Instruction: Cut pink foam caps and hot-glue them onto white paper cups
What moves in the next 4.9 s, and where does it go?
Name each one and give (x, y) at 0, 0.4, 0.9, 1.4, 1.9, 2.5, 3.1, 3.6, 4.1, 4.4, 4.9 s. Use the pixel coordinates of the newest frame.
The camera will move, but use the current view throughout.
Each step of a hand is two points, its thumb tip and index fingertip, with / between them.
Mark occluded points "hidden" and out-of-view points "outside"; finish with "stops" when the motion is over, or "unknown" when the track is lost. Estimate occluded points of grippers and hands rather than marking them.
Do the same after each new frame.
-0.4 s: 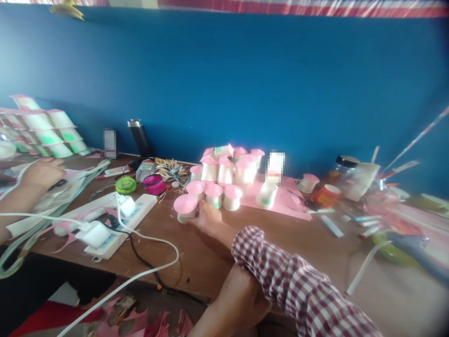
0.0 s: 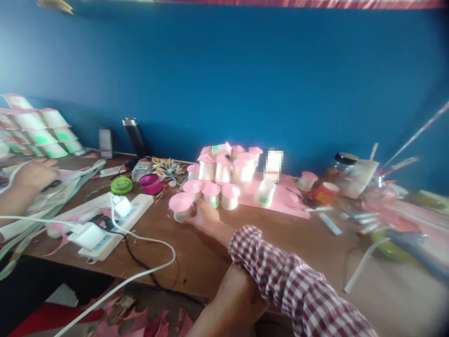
left hand: (267, 291)/(274, 288) (272, 292)/(275, 288) (310, 241)/(310, 245) (277, 213)/(280, 213) (274, 208)/(275, 216) (288, 209)/(288, 204) (283, 208)/(280, 212) (282, 205)/(284, 206) (286, 211)/(288, 205) (285, 210)/(286, 209) (277, 202)/(273, 211)

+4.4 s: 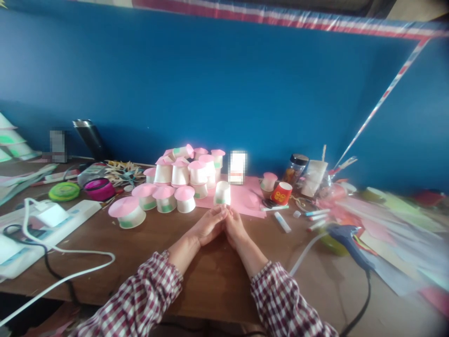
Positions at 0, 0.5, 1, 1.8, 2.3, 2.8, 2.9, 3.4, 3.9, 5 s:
white paper cup with green print: (222, 193) (222, 193) (222, 193) (222, 192) (222, 194) (214, 185) (209, 180) (201, 220) (204, 256) (198, 310)
white paper cup with green print: hidden hidden hidden hidden hidden (221, 205) (218, 204) (214, 206) (188, 218) (183, 216)
left hand: (227, 211)/(230, 210) (223, 203)/(221, 213) (219, 202)/(219, 212) (227, 188)/(219, 179) (227, 190)/(218, 180) (218, 181)/(208, 173) (213, 178)/(202, 169) (203, 220)/(191, 201) (197, 240)/(199, 224) (196, 296)/(209, 266)
right hand: (223, 206)/(219, 210) (219, 216)/(217, 214) (215, 215)/(215, 201) (226, 209)/(235, 199) (219, 210)/(233, 196) (217, 214)/(229, 199) (215, 216)/(226, 201) (213, 219)/(219, 205) (208, 226)/(199, 220) (176, 239)/(189, 205)

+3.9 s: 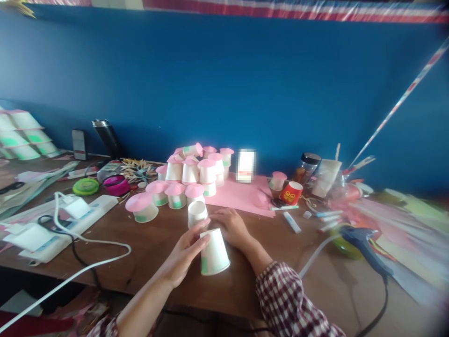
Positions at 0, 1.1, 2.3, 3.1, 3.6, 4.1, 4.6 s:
white paper cup with green print: (214, 252) (210, 301) (241, 221) (232, 212) stops
white paper cup with green print: (198, 214) (194, 212) (279, 219) stops
left hand: (208, 236)/(209, 221) (208, 288)/(220, 262) (237, 208)/(239, 203) (236, 213)/(231, 197) (236, 214)/(232, 199) (238, 218)/(231, 199) (238, 218)/(232, 202)
right hand: (217, 223)/(209, 217) (188, 234)/(200, 202) (302, 228)/(306, 217) (306, 214)/(306, 211) (294, 199)/(297, 202) (308, 214)/(308, 215) (263, 248)/(262, 245)

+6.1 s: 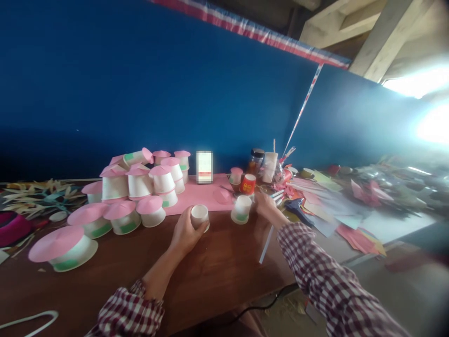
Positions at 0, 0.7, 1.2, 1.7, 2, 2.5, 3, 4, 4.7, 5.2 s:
white paper cup with green print: (241, 210) (240, 209) (251, 202) (255, 199) stops
right hand: (254, 205)/(253, 202) (240, 212)/(243, 192) (249, 201)/(255, 190) (255, 198)/(264, 183) (253, 219)/(252, 211) (202, 303)/(205, 257) (193, 312)/(204, 256) (238, 292)/(229, 286) (294, 215)/(305, 212) (323, 223)/(318, 224)

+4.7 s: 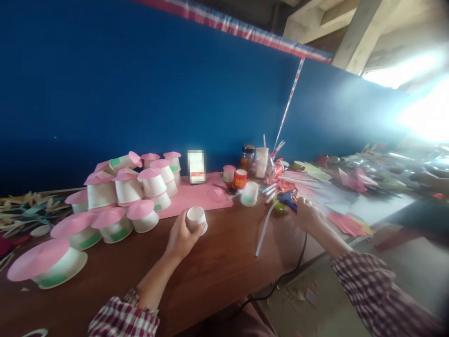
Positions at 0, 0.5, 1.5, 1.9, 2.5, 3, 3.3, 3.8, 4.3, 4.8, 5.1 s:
white paper cup with green print: (196, 220) (197, 219) (197, 219) (197, 222) (185, 219) (186, 218) (186, 218) (183, 217) stops
blue hot glue gun: (288, 199) (288, 199) (291, 199) (279, 183) (212, 194) (216, 197) (217, 197) (214, 201) (216, 210) stops
left hand: (203, 222)/(193, 211) (205, 222)/(194, 211) (204, 223)/(194, 210) (203, 224)/(194, 212) (190, 223)/(182, 208) (192, 224)/(181, 210) (191, 224)/(183, 209) (188, 222)/(181, 208) stops
right hand: (286, 206)/(297, 203) (314, 212)/(310, 213) (296, 206)/(301, 206) (280, 194)/(279, 200) (210, 206)/(215, 212) (212, 212)/(217, 217) (213, 212)/(213, 214) (214, 216)/(209, 214) (213, 227)/(208, 219) stops

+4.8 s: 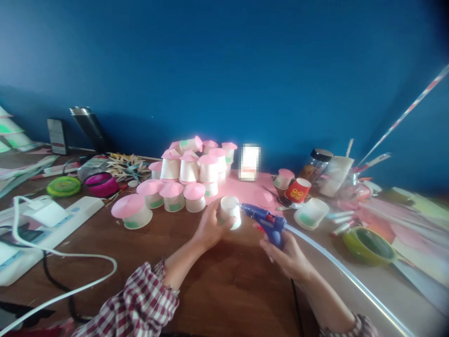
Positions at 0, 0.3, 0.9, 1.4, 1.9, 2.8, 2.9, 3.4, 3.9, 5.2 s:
white paper cup with green print: (229, 212) (228, 211) (226, 208) (226, 207) (224, 206) (227, 209) (227, 209) (224, 206) (222, 206) (229, 211)
blue hot glue gun: (267, 223) (268, 222) (270, 221) (271, 220) (272, 220) (271, 219) (271, 220) (271, 219) (269, 220) (312, 240)
left hand: (234, 219)/(230, 201) (233, 217)/(229, 200) (230, 215)/(225, 197) (230, 214)/(226, 197) (228, 212)/(222, 195) (233, 215)/(227, 198) (232, 215)/(227, 198) (226, 212)/(223, 194) (227, 211)/(221, 194) (236, 217)/(226, 200)
right hand: (261, 240)/(256, 226) (262, 239)/(256, 226) (262, 238)/(256, 224) (264, 237)/(257, 225) (265, 238)/(257, 228) (264, 238)/(259, 233) (264, 239)/(258, 233) (264, 237)/(258, 228) (265, 238)/(256, 228) (318, 258)/(319, 234)

